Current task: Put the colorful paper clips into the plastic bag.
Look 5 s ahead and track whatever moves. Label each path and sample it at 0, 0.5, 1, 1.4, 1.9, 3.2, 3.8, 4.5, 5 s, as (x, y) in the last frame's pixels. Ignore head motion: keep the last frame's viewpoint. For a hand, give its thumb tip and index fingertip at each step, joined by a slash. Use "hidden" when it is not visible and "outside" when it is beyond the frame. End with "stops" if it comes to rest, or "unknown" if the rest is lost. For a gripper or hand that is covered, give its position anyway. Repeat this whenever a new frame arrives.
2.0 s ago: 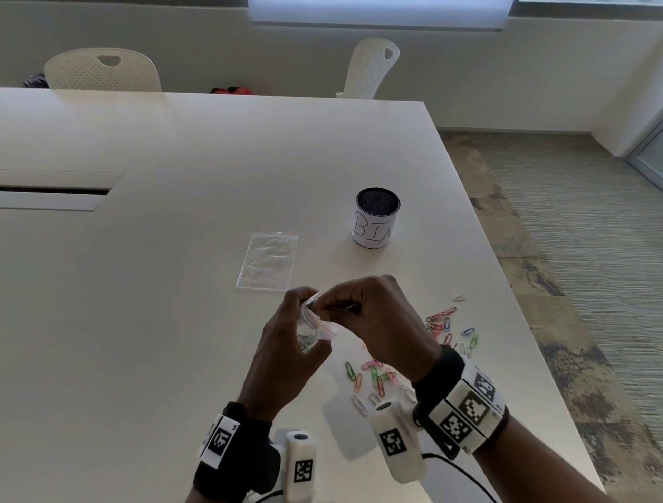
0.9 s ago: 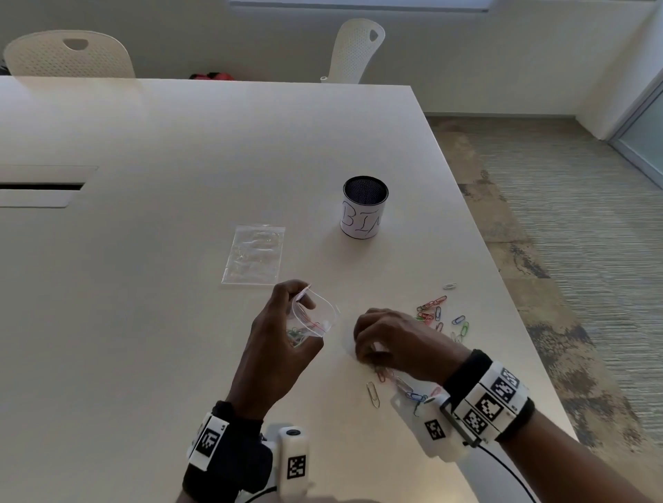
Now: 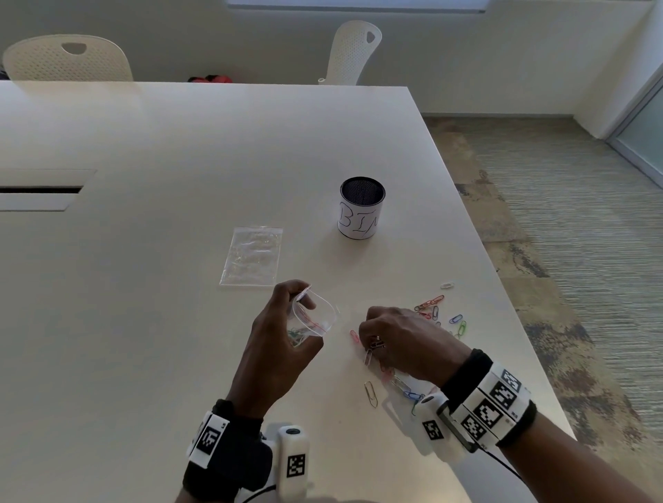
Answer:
clear zip plastic bag: (311, 318) (324, 322) (335, 320) (319, 325) (329, 321) (332, 324) (333, 324) (319, 325) (320, 323)
colorful paper clips: (377, 353) (388, 354) (413, 365) stops
left hand: (318, 336)/(309, 293) (338, 339)/(325, 293) (342, 343)/(335, 298) (336, 342)/(329, 296) (340, 342)/(332, 294) (344, 344)/(335, 299) (344, 344)/(332, 298) (332, 345)/(324, 298) (331, 340)/(320, 296)
right hand: (372, 343)/(365, 346) (382, 332)/(377, 329) (357, 303)/(354, 293) (334, 314)/(324, 309) (422, 298)/(415, 288) (418, 316)/(405, 319) (394, 307)/(393, 295) (339, 315)/(329, 303) (386, 342)/(382, 306)

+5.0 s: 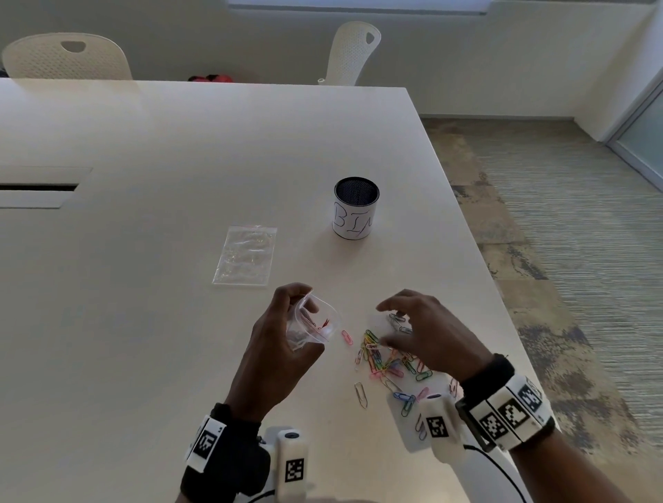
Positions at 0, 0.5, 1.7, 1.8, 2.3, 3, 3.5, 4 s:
clear zip plastic bag: (311, 323) (312, 323) (311, 323) (312, 322) (309, 323) (313, 323) (329, 326) (333, 332)
colorful paper clips: (392, 363) (378, 358) (389, 357) (389, 360) (402, 371) (402, 371) (402, 371) (413, 364)
left hand: (322, 340)/(310, 295) (322, 341)/(311, 294) (325, 340)/(311, 294) (326, 340)/(311, 294) (325, 341)/(313, 296) (319, 342)/(313, 296) (335, 346)/(331, 300) (341, 349)/(335, 305)
right hand: (377, 343)/(374, 306) (359, 358)/(354, 350) (378, 337)/(375, 333) (374, 330)/(373, 324) (330, 312)/(332, 304) (432, 308)/(425, 300) (450, 329)/(436, 323) (438, 390)/(439, 350)

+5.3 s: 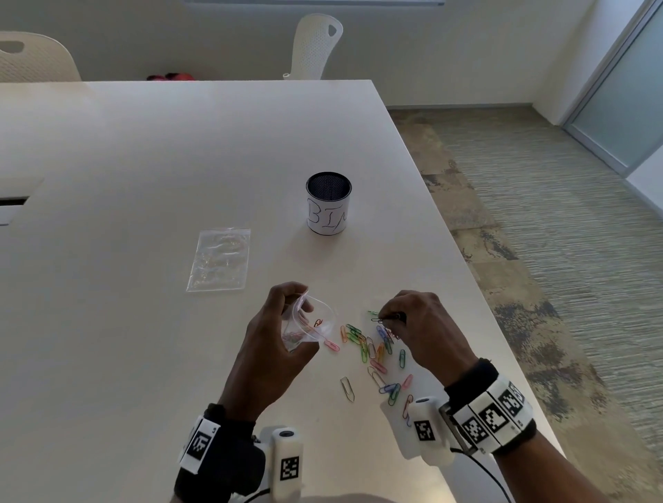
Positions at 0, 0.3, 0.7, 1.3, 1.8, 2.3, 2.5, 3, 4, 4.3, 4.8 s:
colorful paper clips: (377, 342) (373, 341) (365, 348) (365, 348) (367, 341) (357, 335) (354, 338) (364, 336) (360, 348) (360, 348) (339, 339)
right hand: (384, 320)/(378, 316) (374, 303)/(370, 293) (323, 313)/(315, 303) (360, 303)/(358, 291) (369, 357)/(376, 318) (350, 351)/(344, 325) (362, 337)/(352, 337) (373, 335)/(373, 332) (333, 303)/(325, 294) (367, 325)/(369, 300) (323, 343)/(346, 318)

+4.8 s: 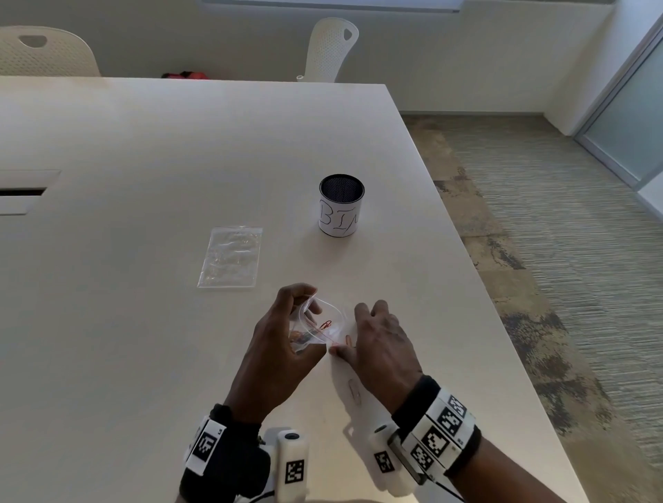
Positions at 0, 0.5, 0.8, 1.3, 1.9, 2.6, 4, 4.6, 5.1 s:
colorful paper clips: (349, 341) (361, 342) (363, 344) (365, 347) (377, 323) (393, 389) (383, 366) (363, 358) (383, 345)
right hand: (332, 345)/(355, 321) (351, 362)/(350, 321) (360, 352)/(349, 352) (370, 346)/(365, 346) (375, 324)/(377, 321) (337, 313)/(329, 303) (371, 388)/(372, 330) (376, 350)/(369, 356) (384, 333)/(383, 328)

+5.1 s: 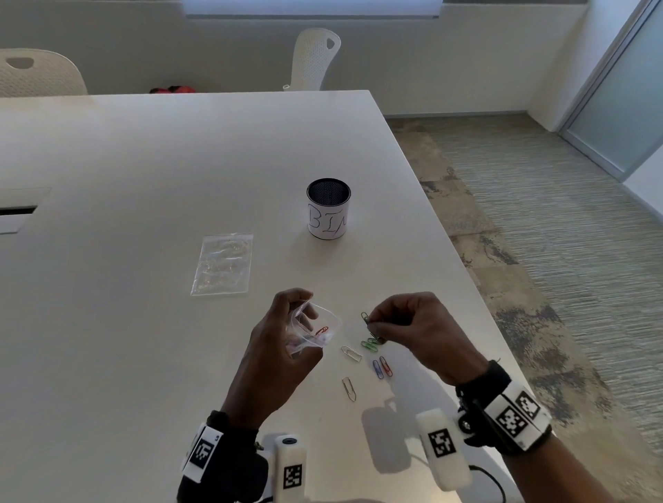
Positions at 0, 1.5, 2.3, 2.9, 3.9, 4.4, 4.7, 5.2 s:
colorful paper clips: (372, 340) (372, 352) (361, 353) (362, 358) (313, 327) (307, 335) stops
right hand: (374, 330)/(373, 325) (374, 354)/(369, 343) (375, 349)/(366, 346) (371, 352)/(370, 355) (318, 317)/(310, 314) (343, 382)/(343, 349) (345, 367)/(341, 357) (341, 364)/(343, 353)

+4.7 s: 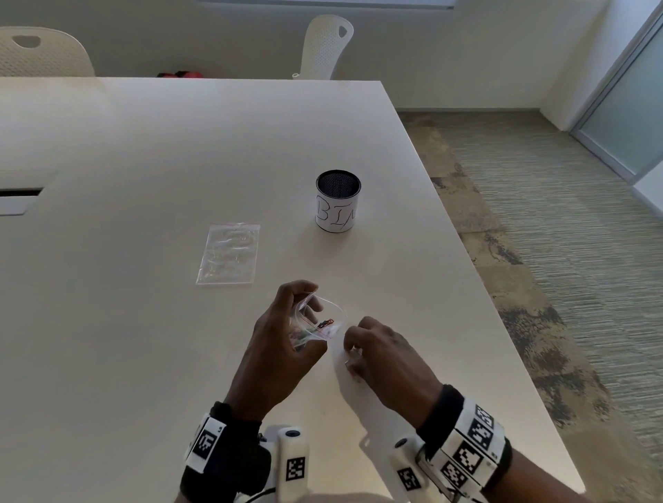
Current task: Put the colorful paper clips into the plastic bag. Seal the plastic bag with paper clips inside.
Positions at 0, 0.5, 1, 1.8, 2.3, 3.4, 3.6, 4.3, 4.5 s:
clear zip plastic bag: (316, 322) (313, 322) (313, 322) (300, 324) (293, 324) (331, 301) (340, 309) (360, 339) (362, 339)
colorful paper clips: (315, 330) (313, 331) (313, 332) (301, 333) (289, 337) (331, 313) (338, 326) (362, 355) (364, 355)
left hand: (323, 341)/(314, 292) (322, 339)/(311, 292) (325, 339)/(311, 292) (314, 341)/(304, 293) (310, 328)/(295, 280) (290, 290)/(292, 273) (297, 290)/(307, 285) (337, 324)/(343, 306) (344, 334)/(352, 318)
right hand: (350, 362)/(347, 351) (346, 359)/(349, 347) (351, 359)/(350, 348) (313, 305)/(306, 297) (317, 320)/(319, 325) (371, 280)/(367, 270) (387, 283)/(383, 273) (383, 314)/(383, 308) (382, 313)/(382, 305)

